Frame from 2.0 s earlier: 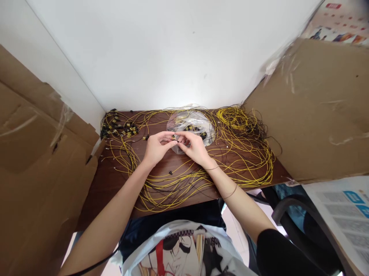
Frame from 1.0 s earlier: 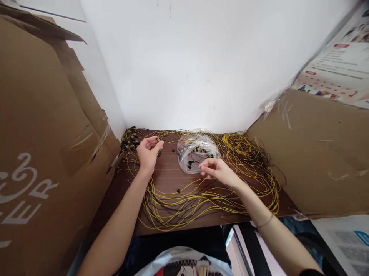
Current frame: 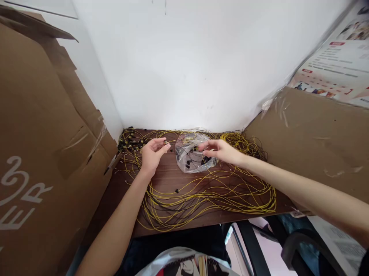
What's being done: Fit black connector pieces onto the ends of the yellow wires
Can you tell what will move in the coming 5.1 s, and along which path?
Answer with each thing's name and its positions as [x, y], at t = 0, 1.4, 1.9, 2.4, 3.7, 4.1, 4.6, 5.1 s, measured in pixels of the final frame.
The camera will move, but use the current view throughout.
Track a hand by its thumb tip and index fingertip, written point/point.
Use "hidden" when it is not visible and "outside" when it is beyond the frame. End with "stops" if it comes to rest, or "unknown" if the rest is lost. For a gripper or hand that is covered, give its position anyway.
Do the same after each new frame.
thin wire lead with black connector: [167, 143] [144, 133] [162, 136] [153, 135] [144, 141] [145, 141] hidden hidden
left hand: [171, 145]/[167, 139] [142, 133]/[135, 132] [163, 139]/[159, 135] [153, 132]/[150, 132] [142, 133]/[140, 137] [150, 141]/[145, 142] [148, 144]/[145, 144] [163, 141]/[166, 134]
right hand: [202, 155]/[198, 149] [292, 88]/[268, 91] [229, 104]/[212, 121] [219, 114]/[219, 115] [229, 126]/[227, 125] [220, 138]/[222, 134] [175, 142]/[173, 129] [174, 137]/[174, 135]

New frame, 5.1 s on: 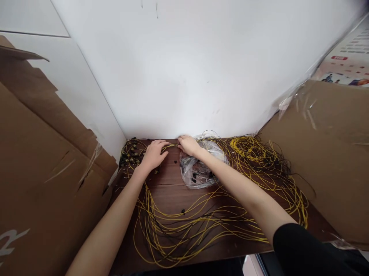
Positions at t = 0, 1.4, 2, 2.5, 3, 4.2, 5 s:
bundle of yellow and black wires with connectors: [173, 144] [180, 128] [193, 102] [214, 82] [211, 101] [200, 103] [185, 108]
left hand: [167, 152]/[170, 144] [162, 140]/[160, 147] [158, 134]/[157, 141] [146, 134]/[146, 140] [156, 146]/[154, 143] [173, 100]/[173, 114] [154, 88]/[155, 102]
right hand: [178, 146]/[179, 143] [183, 125]/[190, 131] [209, 93]/[209, 103] [271, 53]/[278, 71] [246, 87]/[249, 95] [232, 107]/[238, 119] [249, 162]/[253, 169]

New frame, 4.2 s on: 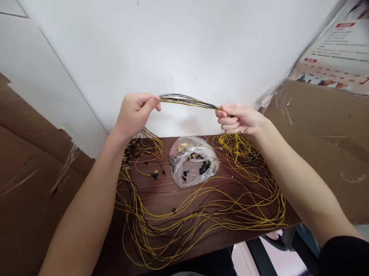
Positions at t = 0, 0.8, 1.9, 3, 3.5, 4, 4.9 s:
bundle of yellow and black wires with connectors: [187, 100] [172, 104] [170, 99] [196, 79] [211, 97] [222, 97] [208, 95]
left hand: [158, 97]/[160, 112] [137, 83]/[140, 99] [150, 87]/[151, 103] [170, 111]/[168, 117] [147, 128]/[145, 135] [145, 129]/[145, 133] [126, 110]/[128, 115]
right hand: [218, 105]/[225, 117] [236, 158]/[239, 164] [210, 180]/[209, 182] [230, 72]/[229, 89] [294, 75]/[291, 68] [271, 95]/[262, 102] [305, 87]/[301, 88]

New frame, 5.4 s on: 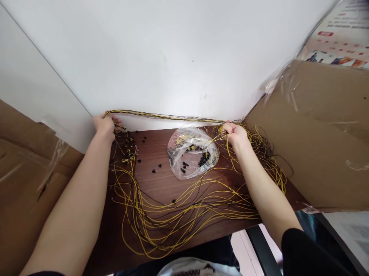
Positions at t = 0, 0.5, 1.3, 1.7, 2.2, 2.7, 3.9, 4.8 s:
bundle of yellow and black wires with connectors: [170, 117] [168, 129] [167, 131] stops
bundle of yellow and black wires without connectors: [171, 228] [171, 228] [156, 238] [161, 253] [187, 199] [184, 239] [262, 111] [299, 93]
left hand: [110, 114]/[117, 118] [122, 129]/[116, 126] [129, 139]/[121, 128] [122, 139]/[124, 129] [123, 141]/[125, 130] [123, 140]/[126, 130] [122, 140]/[124, 130] [157, 145]/[158, 141]
right hand: [227, 125]/[233, 121] [217, 128]/[218, 127] outside/[151, 211] [160, 260]/[166, 254] [192, 206]/[193, 206] [187, 253]/[187, 240] [288, 121]/[267, 141] [340, 105]/[297, 126]

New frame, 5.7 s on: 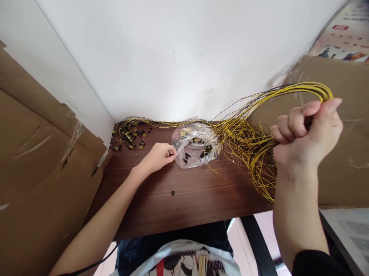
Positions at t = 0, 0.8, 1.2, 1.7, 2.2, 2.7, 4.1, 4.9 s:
bundle of yellow and black wires without connectors: [311, 87] [300, 91] [313, 90] [338, 85] [305, 117] [240, 143] [203, 139] [202, 138]
small black connector piece: [173, 193] [174, 190] [181, 179] hidden hidden hidden hidden hidden
left hand: [172, 156]/[174, 158] [170, 199]/[174, 190] [175, 181]/[180, 183] [202, 126]/[203, 110] [221, 114]/[227, 118] [190, 100]/[192, 113] [187, 121]/[188, 132] [181, 125]/[182, 133]
right hand: [353, 92]/[309, 115] [342, 95]/[300, 116] [356, 94]/[310, 117] outside/[332, 122] [350, 136]/[304, 156] [259, 183]/[252, 178] [196, 146]/[193, 145] [194, 149]/[192, 140]

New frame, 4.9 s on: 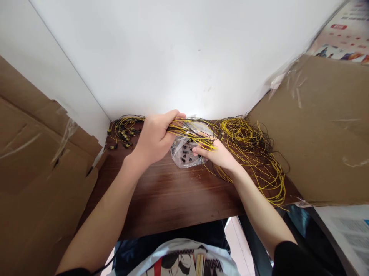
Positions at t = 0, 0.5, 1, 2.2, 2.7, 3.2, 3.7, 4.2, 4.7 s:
bundle of yellow and black wires without connectors: [201, 139] [177, 167] [167, 187] [168, 208] stops
single yellow wire: hidden hidden hidden [176, 159] [176, 162] [183, 165] [181, 163] [176, 167] [177, 170]
left hand: [179, 124]/[180, 133] [142, 148]/[140, 154] [123, 166]/[138, 156] [158, 162]/[158, 164] [145, 155]/[150, 156] [137, 154]/[141, 154] [137, 161]/[142, 161] [139, 150]/[144, 150] [144, 155]/[141, 158]
right hand: [192, 149]/[190, 139] [199, 171]/[203, 181] [181, 182]/[180, 184] [204, 158]/[202, 162] [203, 162]/[201, 163] [212, 158]/[213, 158] [209, 158]/[209, 158] [200, 162]/[198, 160] [199, 162]/[197, 160]

